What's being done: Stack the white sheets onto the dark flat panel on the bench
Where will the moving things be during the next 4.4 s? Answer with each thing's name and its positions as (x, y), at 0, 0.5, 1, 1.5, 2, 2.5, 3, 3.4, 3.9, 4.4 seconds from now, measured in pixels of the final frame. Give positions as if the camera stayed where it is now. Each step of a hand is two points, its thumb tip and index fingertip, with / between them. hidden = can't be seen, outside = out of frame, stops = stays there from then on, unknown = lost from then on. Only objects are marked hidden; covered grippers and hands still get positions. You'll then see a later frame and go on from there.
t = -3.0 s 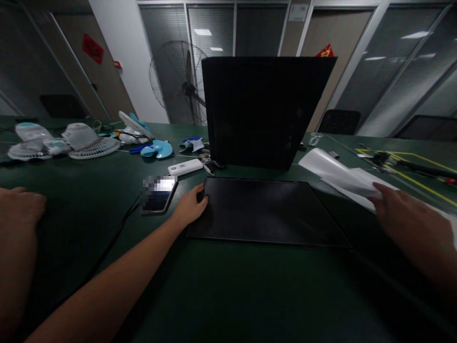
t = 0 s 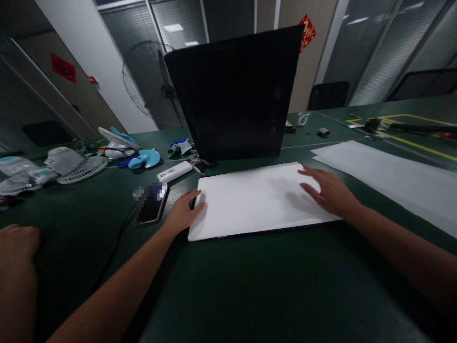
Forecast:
thin white sheet: (393, 176) (403, 181) (398, 181) (286, 195) (264, 198) (258, 199) (258, 199) (258, 199) (258, 199) hidden
thin white sheet: hidden hidden hidden (392, 173) (392, 173) (397, 176) (399, 176) (402, 184) (342, 184) (275, 196)
right hand: (303, 185)/(299, 171) (342, 174)/(356, 171) (354, 166)/(356, 164) (283, 224)/(265, 217) (280, 229)/(260, 212) (355, 173)/(372, 171) (348, 176)/(364, 174) (357, 182)/(356, 183) (309, 191)/(304, 188) (277, 230)/(266, 222)

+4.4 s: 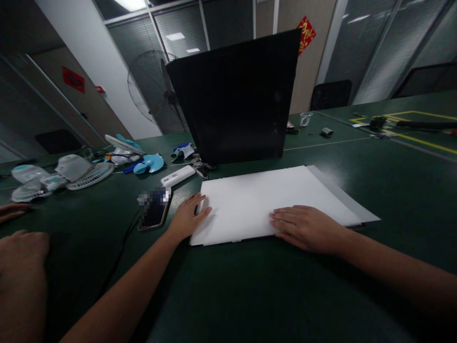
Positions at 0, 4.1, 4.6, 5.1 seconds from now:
thin white sheet: (277, 201) (280, 202) (365, 243) (397, 205)
left hand: (210, 208)/(205, 197) (215, 226)/(221, 226) (274, 257)/(280, 250) (329, 222)/(335, 212)
right hand: (280, 235)/(269, 226) (333, 184)/(323, 177) unknown

